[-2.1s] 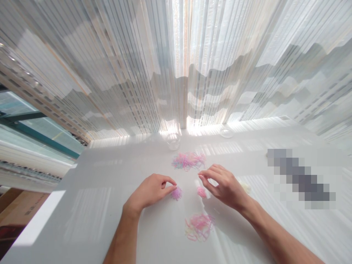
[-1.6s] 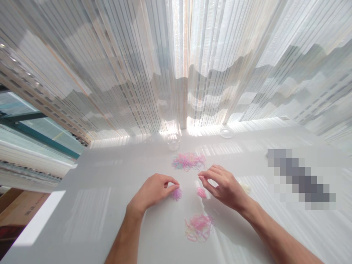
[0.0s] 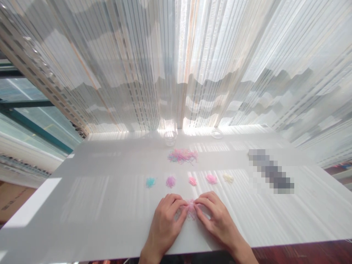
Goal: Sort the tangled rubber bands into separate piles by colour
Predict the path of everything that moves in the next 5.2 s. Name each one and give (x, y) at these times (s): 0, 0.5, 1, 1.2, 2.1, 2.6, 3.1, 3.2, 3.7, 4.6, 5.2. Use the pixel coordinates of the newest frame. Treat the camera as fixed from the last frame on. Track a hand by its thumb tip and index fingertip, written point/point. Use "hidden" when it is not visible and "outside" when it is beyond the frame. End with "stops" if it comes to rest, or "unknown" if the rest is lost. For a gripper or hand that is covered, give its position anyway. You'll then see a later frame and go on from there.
right hand: (199, 205)/(194, 206) (200, 202)/(196, 203) (202, 201)/(198, 200) (201, 201)/(198, 200) (198, 205)/(194, 204) (202, 201)/(199, 200) (199, 205)/(195, 205) (199, 205)/(195, 205) (199, 205)/(195, 206) (199, 205)/(195, 207) (200, 203)/(196, 203)

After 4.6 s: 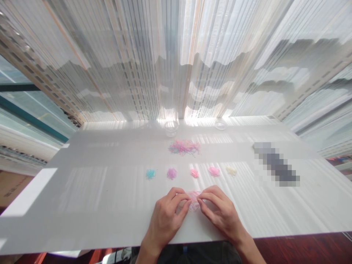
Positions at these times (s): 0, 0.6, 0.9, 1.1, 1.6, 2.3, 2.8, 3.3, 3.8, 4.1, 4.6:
pink rubber band: hidden (198, 195) (203, 187) (203, 176) (198, 174) (197, 173) hidden hidden hidden hidden hidden
left hand: (187, 201)/(190, 201) (186, 200)/(189, 195) stops
right hand: (201, 199)/(197, 200) (202, 196)/(198, 196) (207, 189)/(204, 189) (205, 177)/(203, 179) (202, 175)/(200, 178) (200, 176)/(197, 173) (202, 178)/(198, 173) (203, 199)/(197, 197) (200, 195)/(198, 197) (200, 196)/(197, 197) (197, 199)/(192, 197)

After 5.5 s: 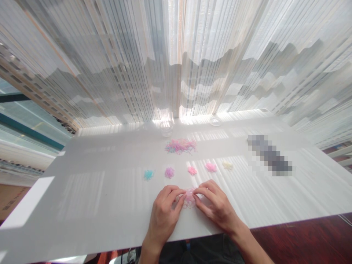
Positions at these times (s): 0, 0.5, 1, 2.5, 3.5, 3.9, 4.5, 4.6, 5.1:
pink rubber band: hidden hidden hidden (188, 197) (191, 172) hidden hidden hidden hidden
left hand: (183, 196)/(186, 194) (184, 197)/(187, 195) (184, 196)/(186, 197) (185, 199)/(188, 200) (187, 175)/(190, 175) (185, 185)/(188, 183) (185, 197)/(188, 197) stops
right hand: (196, 195)/(194, 194) (196, 195)/(194, 195) (196, 195)/(193, 194) (198, 194)/(194, 195) (210, 184)/(206, 184) (208, 185)/(204, 185) (196, 195)/(195, 197) (197, 195)/(195, 197) (196, 197)/(193, 195)

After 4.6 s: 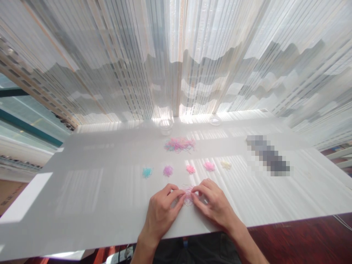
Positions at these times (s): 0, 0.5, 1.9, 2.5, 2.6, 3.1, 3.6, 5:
purple rubber band: hidden hidden hidden hidden hidden hidden (186, 195) (165, 171)
left hand: (183, 195)/(185, 194) (182, 196)/(186, 194) (182, 197)/(185, 194) (182, 196)/(185, 194) (182, 196)/(185, 194) (183, 197)/(186, 196) (183, 197)/(186, 197) (162, 173)/(163, 174)

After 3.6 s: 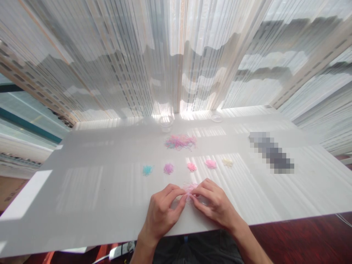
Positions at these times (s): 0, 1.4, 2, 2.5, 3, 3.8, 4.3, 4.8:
purple rubber band: (188, 193) (166, 169) (169, 169) hidden hidden hidden hidden hidden
left hand: (184, 196)/(188, 195) (163, 172)/(164, 172) (166, 173)/(167, 170) (175, 187)/(176, 183) (183, 190)/(186, 189) (184, 192)/(188, 190) (183, 194)/(187, 191) (181, 192)/(185, 190)
right hand: (194, 195)/(191, 197) (197, 191)/(193, 193) (197, 191)/(194, 194) (200, 188)/(195, 189) (196, 190)/(192, 190) (196, 191)/(191, 190) (198, 187)/(194, 187) (198, 187)/(194, 188)

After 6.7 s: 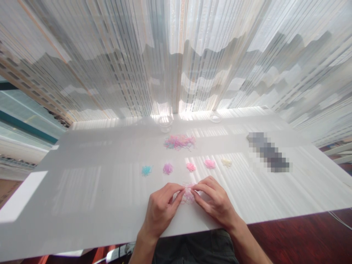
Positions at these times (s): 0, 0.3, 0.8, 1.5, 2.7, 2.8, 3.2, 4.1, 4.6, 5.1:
pink rubber band: (188, 188) (189, 188) (190, 189) (193, 168) (193, 168) (193, 167) (192, 165) hidden hidden hidden
left hand: (182, 193)/(185, 191) (182, 192)/(185, 191) (182, 192)/(184, 192) (180, 190)/(184, 191) (181, 191)/(184, 192) (181, 191)/(184, 192) (181, 190)/(184, 192) (179, 189)/(183, 187) (181, 188)/(184, 181) (179, 186)/(184, 182)
right hand: (195, 190)/(191, 190) (195, 189)/(192, 190) (197, 188)/(194, 190) (195, 169)/(194, 169) (196, 169)/(194, 169) (196, 169)/(194, 167) (195, 169)/(191, 163) (199, 185)/(193, 183) stops

